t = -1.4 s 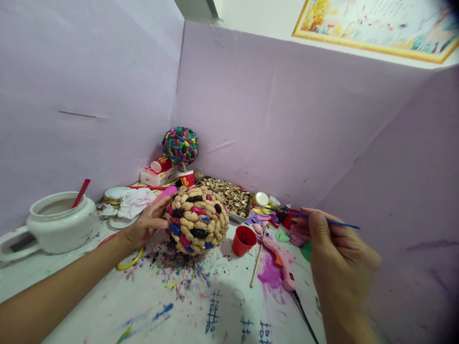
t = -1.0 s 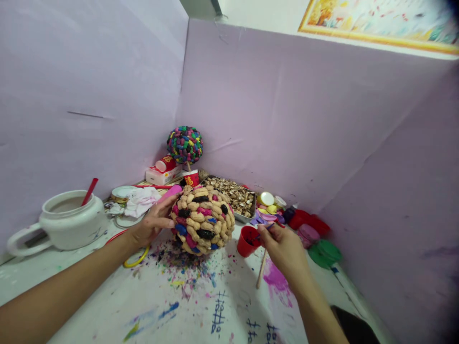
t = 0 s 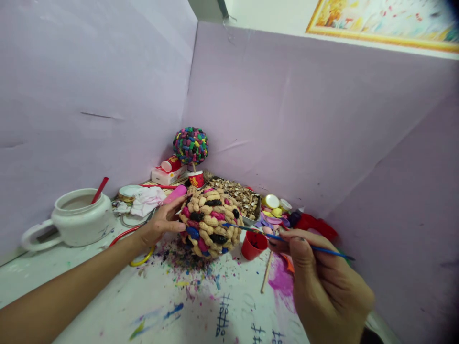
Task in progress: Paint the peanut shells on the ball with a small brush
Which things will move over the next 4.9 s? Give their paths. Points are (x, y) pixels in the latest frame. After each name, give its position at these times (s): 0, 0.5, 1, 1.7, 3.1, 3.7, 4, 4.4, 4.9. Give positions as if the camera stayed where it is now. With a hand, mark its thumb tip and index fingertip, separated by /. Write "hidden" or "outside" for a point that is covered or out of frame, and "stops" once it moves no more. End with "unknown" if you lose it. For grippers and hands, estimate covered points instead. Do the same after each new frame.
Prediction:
small blue paintbrush: (288, 241) (275, 239) (275, 236) (275, 236) (271, 240) (281, 236) (273, 236) (276, 233) (268, 259)
right hand: (291, 239)/(281, 237) (280, 240)/(269, 236) (282, 237)/(272, 234) (280, 238)/(272, 234) (280, 240)/(269, 240) (289, 236)/(278, 236) (280, 234)/(269, 239) (287, 233)/(277, 237) (253, 246)/(253, 236)

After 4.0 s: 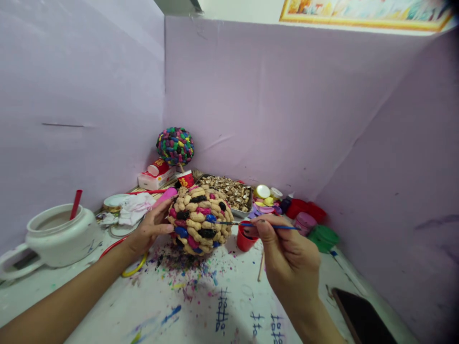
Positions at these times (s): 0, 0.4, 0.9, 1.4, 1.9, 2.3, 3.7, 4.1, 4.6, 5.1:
small blue paintbrush: (255, 226) (257, 223) (253, 249) (233, 230) (254, 237) (356, 206) (278, 233) (291, 219) (233, 201) (232, 203)
partly painted peanut shell ball: (201, 221) (201, 220) (200, 220) (199, 220) (199, 220) (200, 220) (200, 220) (195, 213) (196, 209) (199, 207)
left hand: (175, 226)/(181, 195) (175, 226)/(181, 196) (175, 225)/(180, 196) (174, 225)/(180, 196) (173, 226)/(180, 196) (173, 226)/(180, 196) (174, 225)/(179, 195) (169, 215)/(175, 195) (168, 209)/(174, 196) (176, 223)/(172, 209)
right hand: (261, 223)/(251, 229) (267, 221)/(258, 226) (238, 239)/(236, 229) (220, 236)/(223, 239) (243, 232)/(243, 241) (318, 209)/(331, 213) (276, 230)/(263, 225) (294, 224)/(281, 212) (229, 199)/(220, 195) (230, 206)/(220, 199)

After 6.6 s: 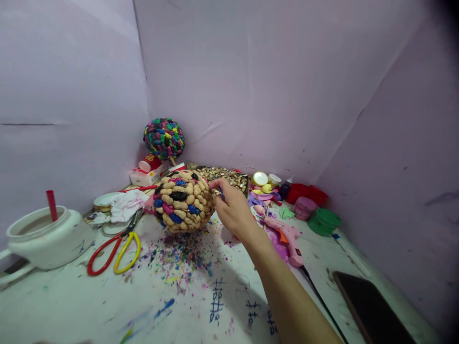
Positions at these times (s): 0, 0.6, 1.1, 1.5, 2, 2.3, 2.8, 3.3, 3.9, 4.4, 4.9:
small blue paintbrush: (218, 193) (224, 196) (219, 197) (215, 201) (226, 194) (261, 192) (227, 205) (211, 212) (216, 208) stops
partly painted peanut shell ball: (184, 202) (184, 202) (181, 203) (174, 203) (172, 210) (176, 209) (176, 208) (176, 209) (171, 209) (175, 207) (177, 208)
crumpled paint-stained white tissue: (128, 204) (128, 204) (128, 204) (128, 204) (128, 204) (128, 204) (128, 204) (128, 204) (128, 204) (137, 199) hidden
right hand: (219, 199)/(208, 190) (222, 200)/(211, 191) (220, 201)/(209, 194) (218, 207)/(207, 197) (218, 194)/(213, 192) (262, 187)/(249, 187) (233, 202)/(221, 206) (213, 210)/(202, 216) (197, 212)/(208, 203) stops

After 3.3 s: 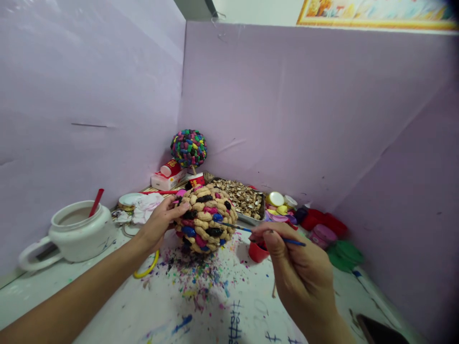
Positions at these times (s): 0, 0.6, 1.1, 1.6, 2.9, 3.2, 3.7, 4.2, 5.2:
small blue paintbrush: (265, 234) (248, 225) (247, 225) (247, 225) (249, 226) (248, 227) (247, 227) (271, 216) (249, 223)
crumpled paint-stained white tissue: (146, 207) (146, 207) (158, 201) hidden (175, 202) (172, 210) (173, 210) (176, 210) hidden
left hand: (193, 202)/(189, 198) (190, 203)/(186, 197) (158, 203)/(158, 195) unknown
right hand: (269, 232)/(255, 236) (230, 227)/(238, 219) (231, 225)/(237, 217) (232, 226)/(239, 219) (233, 227)/(238, 221) (233, 227)/(237, 220) (232, 227)/(236, 220) (257, 216)/(254, 211) (239, 227)/(237, 217)

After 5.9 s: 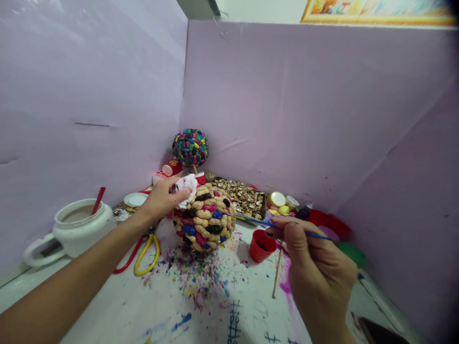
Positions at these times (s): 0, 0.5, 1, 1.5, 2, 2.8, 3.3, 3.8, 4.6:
small blue paintbrush: (280, 227) (267, 231) (263, 232) (260, 242) (253, 241) (257, 242) (254, 238) (260, 234) (264, 228)
right hand: (286, 224)/(274, 223) (272, 231)/(258, 232) (268, 234)/(257, 234) (260, 241)/(246, 242) (255, 244)/(242, 244) (259, 242)/(247, 243) (259, 240)/(246, 242) (268, 233)/(255, 234) (273, 228)/(261, 229)

